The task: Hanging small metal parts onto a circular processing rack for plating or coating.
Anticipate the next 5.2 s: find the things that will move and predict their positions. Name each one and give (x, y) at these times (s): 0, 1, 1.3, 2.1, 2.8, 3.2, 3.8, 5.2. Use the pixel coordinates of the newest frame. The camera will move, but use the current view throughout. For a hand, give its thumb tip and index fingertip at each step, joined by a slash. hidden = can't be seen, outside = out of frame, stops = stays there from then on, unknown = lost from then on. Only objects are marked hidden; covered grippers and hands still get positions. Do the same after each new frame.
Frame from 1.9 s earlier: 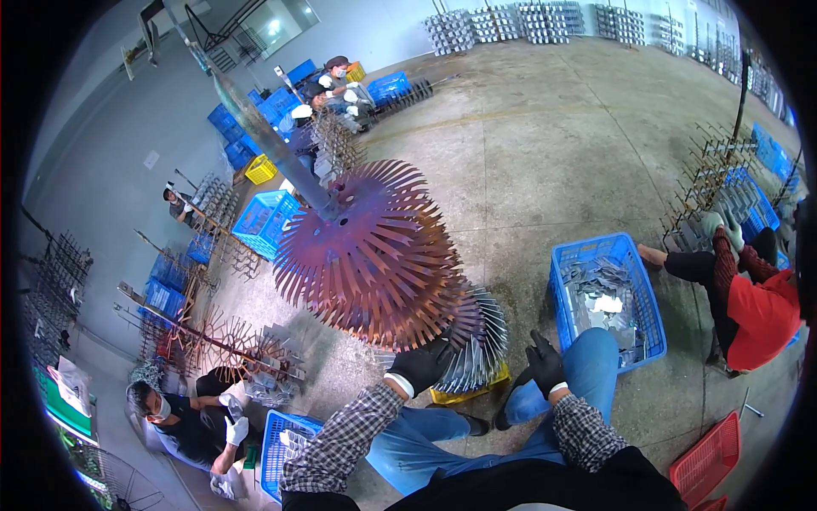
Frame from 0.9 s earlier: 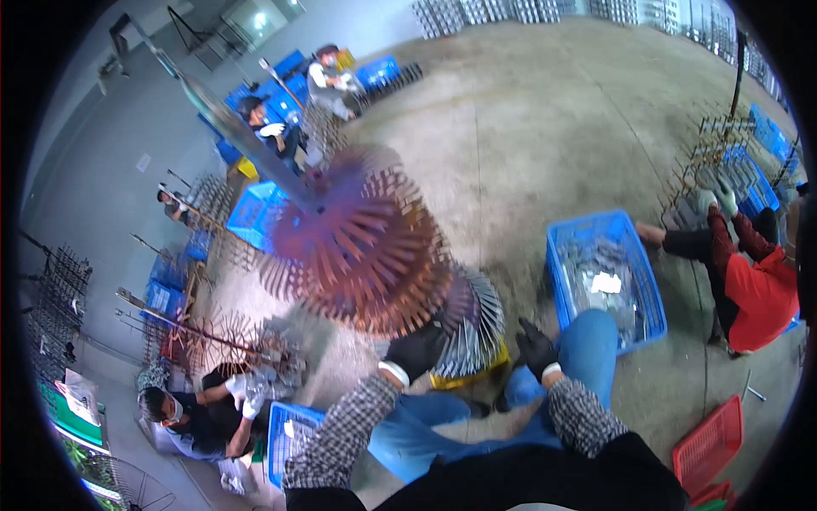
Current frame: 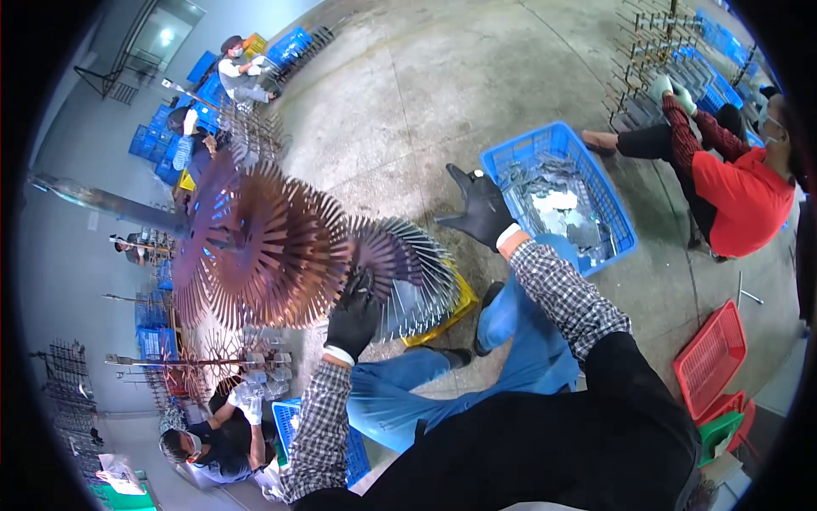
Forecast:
copper-colored tiered circular plating rack: (296, 252) (294, 253) (294, 247) (284, 261) (283, 267) (284, 265) (299, 251) (297, 249)
small flat silver metal plate: hidden hidden hidden hidden (577, 232) (597, 220) (512, 232) (439, 272)
left hand: (376, 301)/(377, 276) (384, 308)/(380, 280) (386, 306)/(381, 278) (380, 309)/(381, 284) (363, 316)/(366, 289) (373, 307)/(375, 279) (386, 332)/(381, 312) (385, 328)/(379, 309)
right hand: (447, 218)/(455, 171) (346, 89)/(353, 54) (343, 87)/(350, 51) (378, 114)/(384, 79) (587, 237)/(592, 228) (602, 226)/(607, 225) (530, 253)/(522, 247) (440, 285)/(443, 276)

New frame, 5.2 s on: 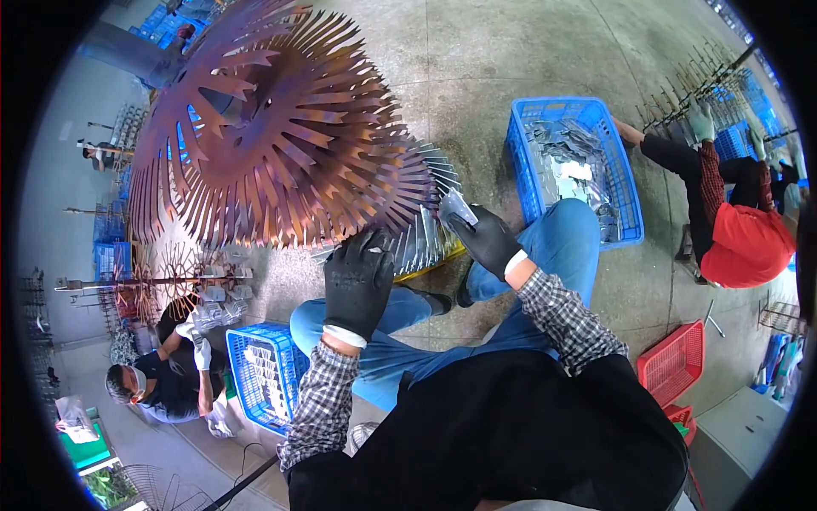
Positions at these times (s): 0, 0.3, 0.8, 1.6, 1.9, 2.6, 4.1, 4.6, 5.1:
copper-colored tiered circular plating rack: (300, 147) (304, 146) (300, 147) (309, 144) (313, 140) (325, 131) (329, 124) (304, 131) (304, 137)
small flat silver metal plate: (457, 208) (452, 211) (453, 209) (451, 212) (451, 211) (452, 211) (445, 208) (431, 216) (431, 219)
left hand: (391, 261)/(389, 237) (393, 262)/(393, 240) (394, 263)/(394, 240) (395, 259)/(394, 239) (392, 246)/(392, 225) (416, 212)/(422, 183) (423, 202)/(427, 176) (388, 224)/(391, 193) (386, 237)/(389, 209)
right hand: (457, 222)/(459, 214) (453, 224)/(456, 217) (452, 225)/(454, 217) (449, 226)/(453, 215) (447, 226)/(453, 217) (450, 224)/(450, 212) (448, 219)/(437, 195) (438, 231)/(437, 201) (439, 236)/(436, 202)

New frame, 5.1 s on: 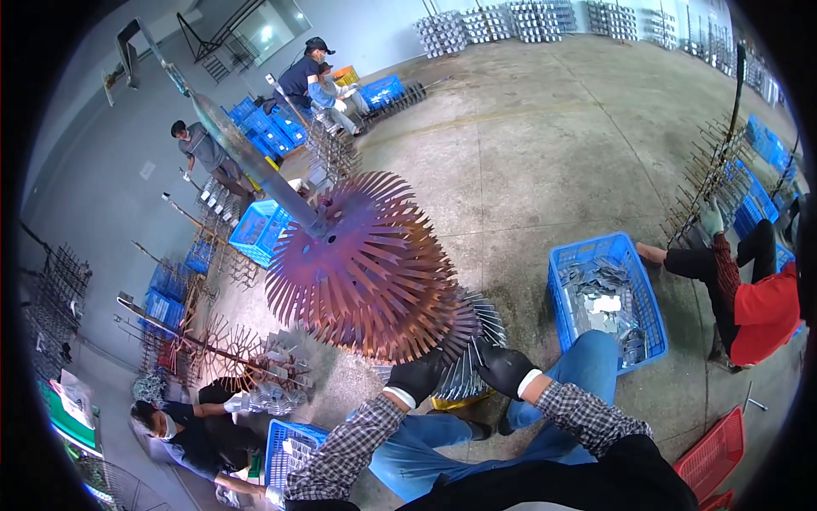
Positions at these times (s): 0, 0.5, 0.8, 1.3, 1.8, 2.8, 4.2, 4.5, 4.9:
right hand: (482, 367)/(481, 340) (522, 360)/(519, 341) (535, 352)/(533, 338) (532, 354)/(531, 339) stops

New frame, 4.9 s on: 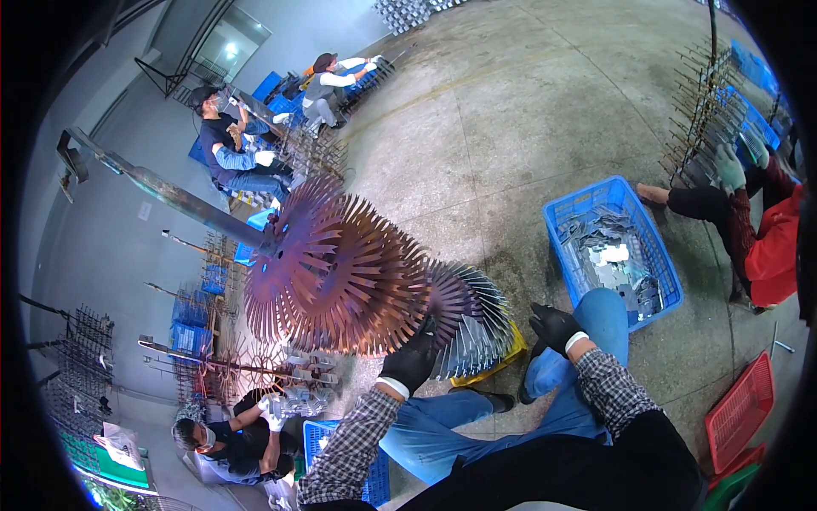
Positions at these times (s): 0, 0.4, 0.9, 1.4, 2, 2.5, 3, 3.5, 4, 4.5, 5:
copper-colored tiered circular plating rack: (352, 276) (353, 274) (353, 274) (346, 293) (321, 304) (348, 298) (363, 274) (368, 270) (368, 270) (364, 279) (360, 283)
small flat silver metal plate: hidden hidden hidden hidden hidden (623, 294) (619, 277) (545, 333) (508, 383) (509, 320) (492, 311)
left hand: (436, 347)/(438, 320) (435, 348)/(436, 322) (436, 345)/(438, 320) (427, 348)/(432, 334) (415, 355)/(424, 330) (423, 359)/(428, 335) (431, 346)/(434, 328) (451, 392)/(449, 374) (504, 394)/(512, 398) (447, 366)/(447, 352) (440, 362)/(439, 339)
right hand: (536, 322)/(536, 305) (537, 322)/(537, 305) (537, 321)/(537, 304) (572, 294)/(566, 286) (623, 292)/(627, 279) (631, 296)/(634, 292) (630, 282)/(631, 261) (551, 340)/(543, 314) (530, 372)/(521, 345) (511, 331)/(511, 321) (493, 322)/(493, 315)

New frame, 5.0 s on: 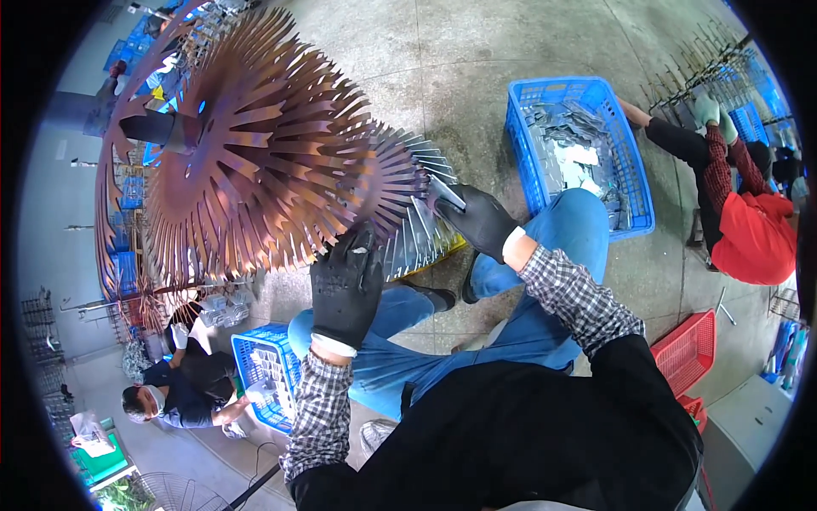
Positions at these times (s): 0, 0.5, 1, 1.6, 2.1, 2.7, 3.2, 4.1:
copper-colored tiered circular plating rack: (268, 160) (268, 156) (266, 151) (297, 131) (302, 125) (305, 125) (305, 125) (262, 152)
left hand: (378, 262)/(377, 231) (380, 261)/(379, 231) (387, 240)/(388, 207) (407, 211)/(418, 178) (410, 202)/(417, 174) (416, 195)/(418, 173) (410, 192)/(413, 171) (399, 224)/(411, 194)
right hand: (446, 210)/(446, 200) (445, 208)/(446, 199) (443, 212)/(439, 198) (447, 206)/(438, 186) (448, 205)/(438, 185) (452, 204)/(442, 183) (445, 209)/(429, 178) (453, 232)/(434, 193)

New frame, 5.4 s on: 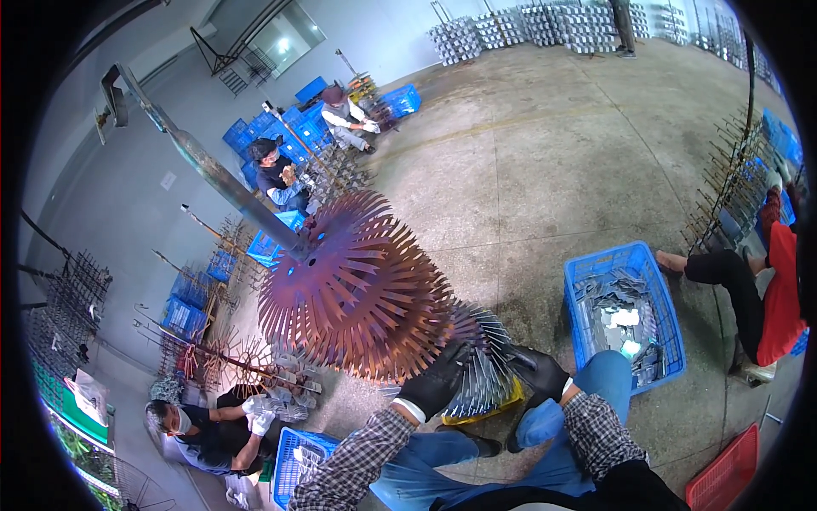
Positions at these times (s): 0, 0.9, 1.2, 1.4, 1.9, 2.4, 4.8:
copper-colored tiered circular plating rack: (373, 296) (372, 296) (374, 296) (375, 298) (377, 297) (420, 283) (388, 293)
left hand: (463, 373)/(476, 352) (462, 374)/(476, 351) (462, 374)/(474, 351) (463, 374)/(475, 350) (468, 374)/(479, 349) (476, 366)/(482, 343) (454, 372)/(457, 368)
right hand: (517, 369)/(510, 350) (517, 371)/(510, 351) (517, 368)/(511, 349) (521, 363)/(515, 345) (535, 349)/(527, 347) (557, 340)/(552, 343) (597, 302)/(601, 279)

